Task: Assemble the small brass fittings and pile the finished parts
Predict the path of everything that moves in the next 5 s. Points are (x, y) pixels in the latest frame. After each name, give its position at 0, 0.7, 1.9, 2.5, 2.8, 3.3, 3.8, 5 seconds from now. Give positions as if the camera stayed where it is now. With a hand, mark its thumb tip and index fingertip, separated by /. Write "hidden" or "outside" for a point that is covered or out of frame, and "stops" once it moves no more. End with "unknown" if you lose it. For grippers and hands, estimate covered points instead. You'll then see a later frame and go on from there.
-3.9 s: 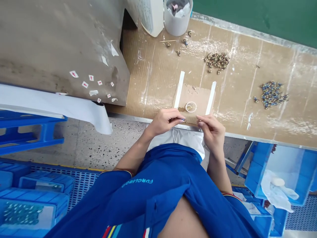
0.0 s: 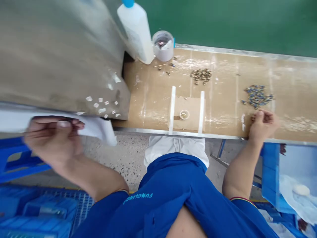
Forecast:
wooden toothpick: hidden hidden (183, 114) (185, 116) (181, 119) (181, 119) (180, 120) (188, 114)
small blue-tipped fitting stem: hidden (137, 136) (178, 122) stops
left hand: (72, 111)/(66, 124) (135, 136)/(143, 132) (179, 123)/(179, 123) (178, 123)/(179, 123) (179, 123)/(179, 123) stops
right hand: (260, 113)/(260, 113) (262, 111)/(260, 116) (184, 113)/(183, 115) (190, 114)/(189, 116) (186, 116)/(185, 119) (185, 117)/(184, 119) (183, 119)/(182, 121) (192, 110)/(192, 101)

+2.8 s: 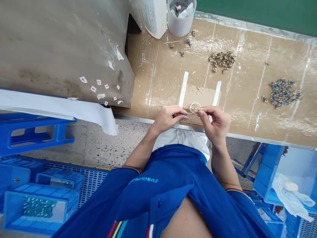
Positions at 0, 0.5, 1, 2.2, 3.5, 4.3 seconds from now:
wooden toothpick: (193, 113) (192, 113) (191, 114) (199, 108) hidden hidden
small blue-tipped fitting stem: (187, 116) (186, 116) (186, 117) (185, 116) (189, 124) (186, 126)
left hand: (188, 117)/(188, 117) (187, 117)/(187, 117) (187, 116)/(187, 117) (187, 116)/(185, 117) (189, 124)/(185, 126) (186, 125)/(183, 128)
right hand: (199, 111)/(197, 113) (197, 112)/(195, 113) (195, 113)/(193, 116) (206, 103)/(207, 92) (192, 124)/(192, 123) (188, 125)/(191, 130)

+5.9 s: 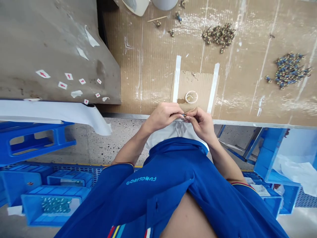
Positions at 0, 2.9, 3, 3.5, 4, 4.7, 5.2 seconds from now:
wooden toothpick: hidden hidden hidden (193, 94) (192, 93) (189, 103) (186, 106)
small blue-tipped fitting stem: hidden (147, 131) (164, 123) (181, 111) stops
left hand: (184, 114)/(183, 117) (151, 134)/(143, 125) (168, 125)/(161, 117) (180, 111)/(181, 112) stops
right hand: (185, 116)/(187, 119) (288, 91)/(283, 99) (264, 95)/(262, 98) (195, 93)/(195, 92) (196, 93)/(193, 96) (198, 101)/(195, 102) (191, 105)/(189, 106)

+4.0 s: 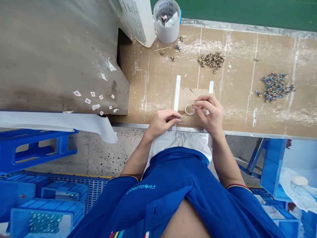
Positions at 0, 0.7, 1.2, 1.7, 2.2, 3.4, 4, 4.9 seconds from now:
wooden toothpick: (191, 106) (188, 114) (186, 117) (185, 117) (191, 107) hidden hidden hidden
small blue-tipped fitting stem: (181, 119) (182, 120) (182, 120) (181, 120) (181, 120) (185, 127) stops
small brass cap: hidden hidden hidden hidden hidden (209, 121) (187, 124) (185, 126)
left hand: (180, 120)/(181, 120) (182, 120)/(183, 121) (182, 120)/(182, 122) (181, 120)/(182, 122) (181, 120)/(182, 122) (182, 128)/(183, 127) (186, 126)/(182, 128) (183, 125)/(180, 129)
right hand: (194, 106)/(192, 108) (195, 114)/(193, 114) (190, 116)/(188, 117) (190, 117)/(188, 119) (195, 110)/(193, 110) (203, 124)/(208, 121) (187, 126)/(187, 125) (183, 127)/(186, 130)

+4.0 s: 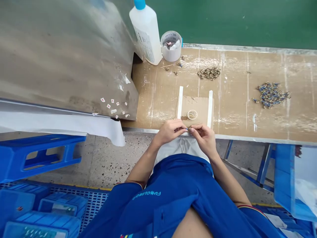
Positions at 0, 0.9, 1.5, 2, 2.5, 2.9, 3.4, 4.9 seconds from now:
small blue-tipped fitting stem: (187, 129) (187, 130) (187, 129) (186, 132) (186, 129) (248, 106) hidden hidden
small brass cap: (190, 128) (188, 130) (189, 129) (187, 131) (188, 129) (251, 106) hidden hidden
left hand: (189, 130)/(186, 132) (186, 129)/(184, 133) (188, 130)/(188, 130) (187, 130)/(184, 136) (187, 129)/(184, 134) (162, 117)/(163, 118) (156, 94)/(153, 90) (152, 82)/(143, 74)
right hand: (191, 129)/(190, 129) (186, 130)/(189, 134) (189, 129)/(189, 130) (187, 131)/(190, 135) (187, 130)/(188, 134) (248, 108)/(243, 111) (263, 103)/(256, 108) (260, 109)/(262, 109)

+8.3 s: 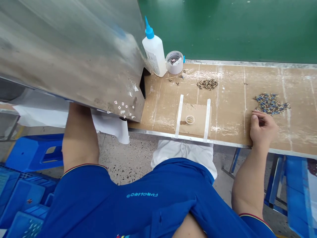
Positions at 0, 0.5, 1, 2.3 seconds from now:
small blue-tipped fitting stem: hidden hidden (170, 133) (183, 127)
right hand: (253, 118)/(251, 116) (253, 118)/(251, 117) (260, 116)/(257, 117) (194, 117)/(192, 120)

